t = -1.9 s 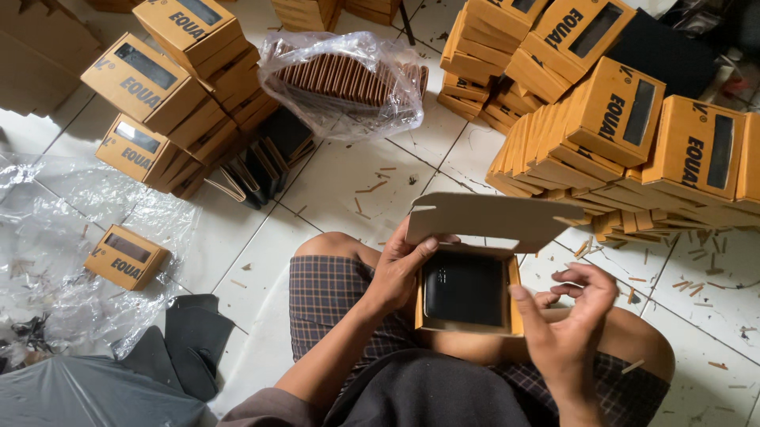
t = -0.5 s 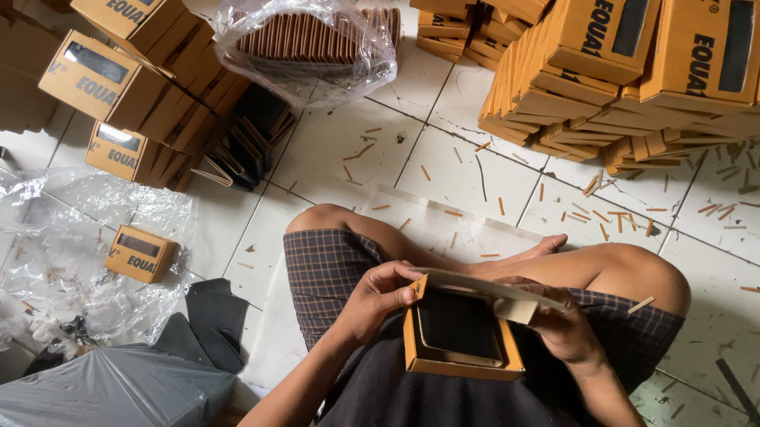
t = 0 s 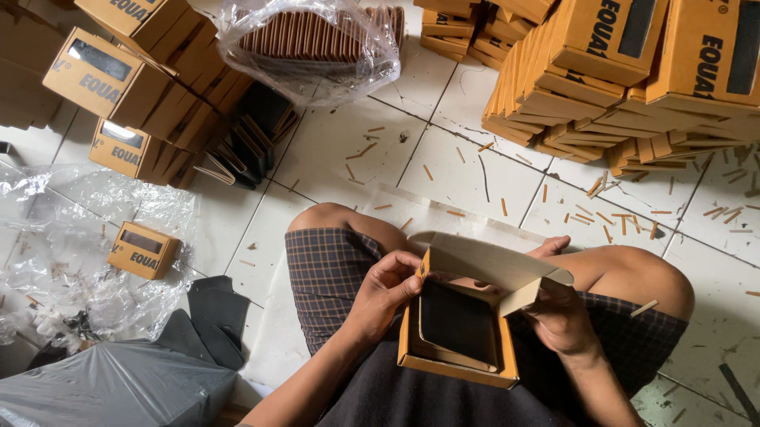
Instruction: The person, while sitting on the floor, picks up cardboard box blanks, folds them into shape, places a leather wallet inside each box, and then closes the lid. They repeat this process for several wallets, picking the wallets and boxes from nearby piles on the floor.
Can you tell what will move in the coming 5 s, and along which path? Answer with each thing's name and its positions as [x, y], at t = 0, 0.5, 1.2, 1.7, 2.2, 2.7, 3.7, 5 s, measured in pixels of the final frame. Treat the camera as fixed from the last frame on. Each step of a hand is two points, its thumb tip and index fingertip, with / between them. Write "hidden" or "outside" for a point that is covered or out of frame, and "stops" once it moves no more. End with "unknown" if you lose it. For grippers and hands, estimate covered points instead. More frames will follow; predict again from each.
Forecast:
orange cardboard window box: [461, 323] [459, 325] [455, 334] [456, 333] [461, 329] [460, 327] [435, 281] [373, 230]
left hand: [421, 292]/[423, 281] [411, 362]/[421, 297] [415, 336]/[418, 295] [394, 304]/[401, 293] [407, 292]/[413, 278] [410, 291]/[409, 283] [378, 281]/[365, 245] [367, 260]/[362, 227]
right hand: [528, 310]/[515, 288] [497, 365]/[485, 303] [494, 331]/[505, 302] [541, 315]/[516, 301] [531, 309]/[527, 286] [533, 306]/[527, 283] [497, 296]/[505, 282] [423, 256]/[427, 222]

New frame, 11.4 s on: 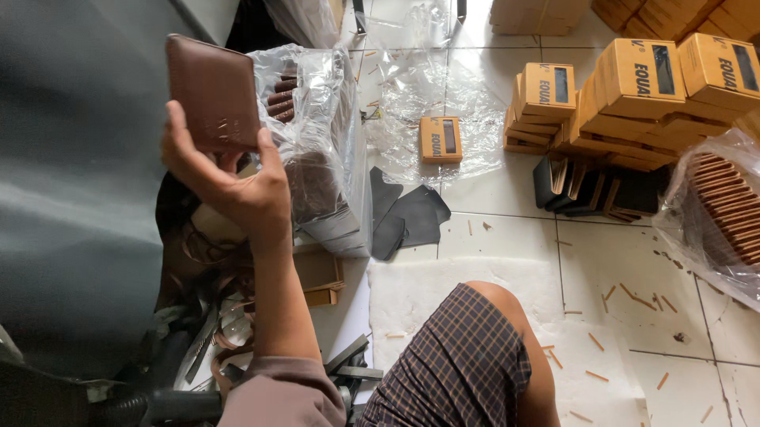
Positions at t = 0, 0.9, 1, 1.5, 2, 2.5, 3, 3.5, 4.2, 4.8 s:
brown leather wallet: [214, 95] [547, 401] [555, 405] [548, 404] [535, 375] [515, 379] [520, 395] [519, 391] [494, 407] [447, 398]
grey plastic bag of wallets: [315, 148] [315, 148] [315, 148] [322, 134] [375, 193] [379, 217] [375, 229] [363, 222] stops
orange cardboard window box: [316, 279] [316, 279] [316, 279] [316, 279] [316, 279] [316, 279] [316, 279] [316, 279] [316, 294] [414, 330]
orange cardboard window box: hidden hidden hidden hidden hidden [283, 268] [283, 268] [283, 268] [334, 220] [415, 267]
left hand: [264, 142]/[176, 117] [410, 228]/[383, 194] [364, 197]/[270, 158] [325, 185]/[298, 139] [356, 245]/[369, 238] [407, 302]/[416, 304] [371, 341]/[382, 331] [277, 336]/[272, 325] [287, 315]/[302, 290] [388, 345]/[399, 317]

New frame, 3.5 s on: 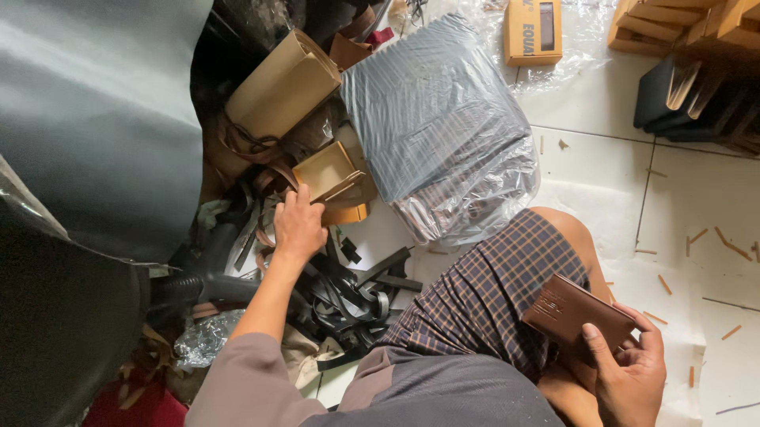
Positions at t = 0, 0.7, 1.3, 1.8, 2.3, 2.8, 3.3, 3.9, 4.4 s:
brown leather wallet: [578, 319] [546, 330] [506, 317] [506, 317] [506, 317] [506, 317] [506, 317] [506, 317] [577, 371]
orange cardboard window box: [338, 204] [376, 176] [495, 246] [702, 250] [696, 216] [584, 141] [697, 247] [466, 192] [500, 223]
orange cardboard window box: [329, 174] [398, 108] [496, 173] [607, 242] [594, 219] [429, 124] [420, 105] [414, 106] [414, 106]
left hand: [322, 236]/[317, 224] [339, 214]/[355, 190] [449, 258]/[463, 229] [555, 287]/[616, 252] [551, 270]/[581, 224] [387, 189]/[366, 143] [436, 157]/[440, 124] [438, 186]/[435, 160] [466, 215]/[469, 196]
right hand: [592, 335]/[619, 316] [561, 347]/[579, 319] [506, 308]/[581, 272] [643, 316]/[725, 285] [634, 260]/[641, 242] [581, 186]/[597, 186] [674, 290]/[670, 288] [529, 311]/[567, 269] [595, 386]/[613, 364]

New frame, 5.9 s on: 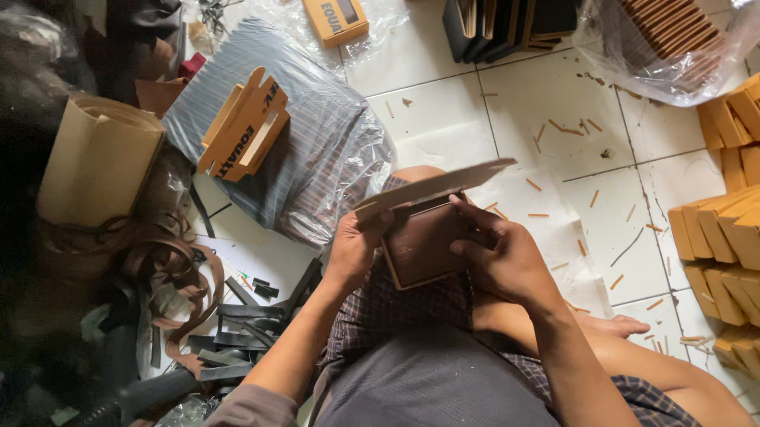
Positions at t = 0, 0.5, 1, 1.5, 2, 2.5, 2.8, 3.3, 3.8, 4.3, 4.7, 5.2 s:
brown leather wallet: [425, 243] [465, 307] hidden hidden hidden hidden hidden hidden hidden hidden hidden hidden
orange cardboard window box: [427, 235] [467, 302] [462, 329] [463, 339] [477, 320] [478, 345] [476, 343] [489, 354] [487, 351] [481, 361] [482, 310] [483, 178]
left hand: [394, 213]/[400, 205] [429, 262]/[453, 264] [400, 312]/[434, 260] [412, 331]/[432, 313] [434, 329]/[433, 307] [442, 340]/[448, 297] [441, 338]/[435, 292] [440, 320]/[442, 306] [453, 322]/[444, 312] [441, 359]/[438, 345] [403, 295]/[399, 254] [358, 210]/[356, 204]
right hand: [452, 252]/[455, 206] [496, 312]/[542, 245] [544, 341]/[512, 301] [510, 338]/[499, 318] [505, 353]/[519, 317] [523, 363]/[543, 313] [543, 353]/[541, 308] [570, 368]/[562, 338] [563, 352]/[559, 330] [533, 393]/[540, 370] [526, 353]/[542, 343] [491, 213]/[490, 211]

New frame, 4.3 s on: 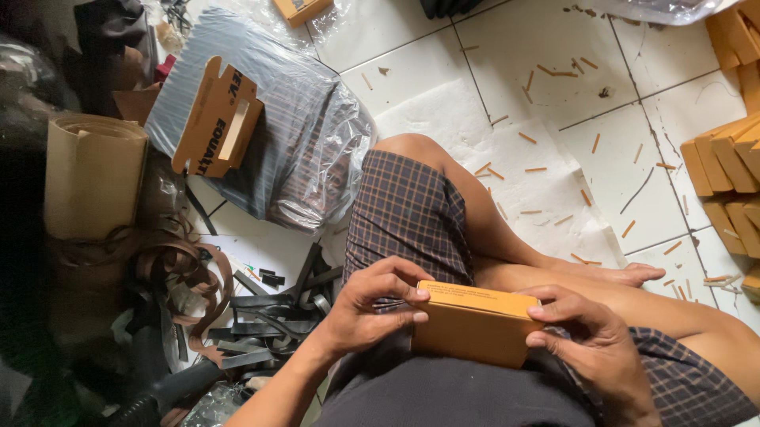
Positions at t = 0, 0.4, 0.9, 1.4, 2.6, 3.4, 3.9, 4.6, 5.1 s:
grey plastic bag of wallets: [264, 125] [264, 125] [264, 125] [264, 125] [248, 111] [259, 114] [271, 122] [271, 115] [263, 119]
orange cardboard window box: [475, 321] [474, 270] [468, 135] [475, 129] stops
black leather wallet: hidden hidden hidden hidden hidden hidden hidden [353, 142] [405, 197]
left hand: [426, 323]/[421, 309] [384, 265]/[376, 225] [344, 187]/[340, 182] [259, 166]/[217, 176] [295, 191]/[300, 196] [318, 210]/[315, 197] [358, 242]/[350, 252] [344, 210]/[323, 189] [347, 230]/[350, 214]
right hand: [532, 348]/[537, 324] [517, 308]/[530, 296] [473, 170]/[470, 168] [394, 181]/[377, 172] [291, 159]/[295, 159] [300, 146]/[305, 156] [308, 163]/[283, 157] [323, 138]/[329, 136] [425, 194]/[436, 200]

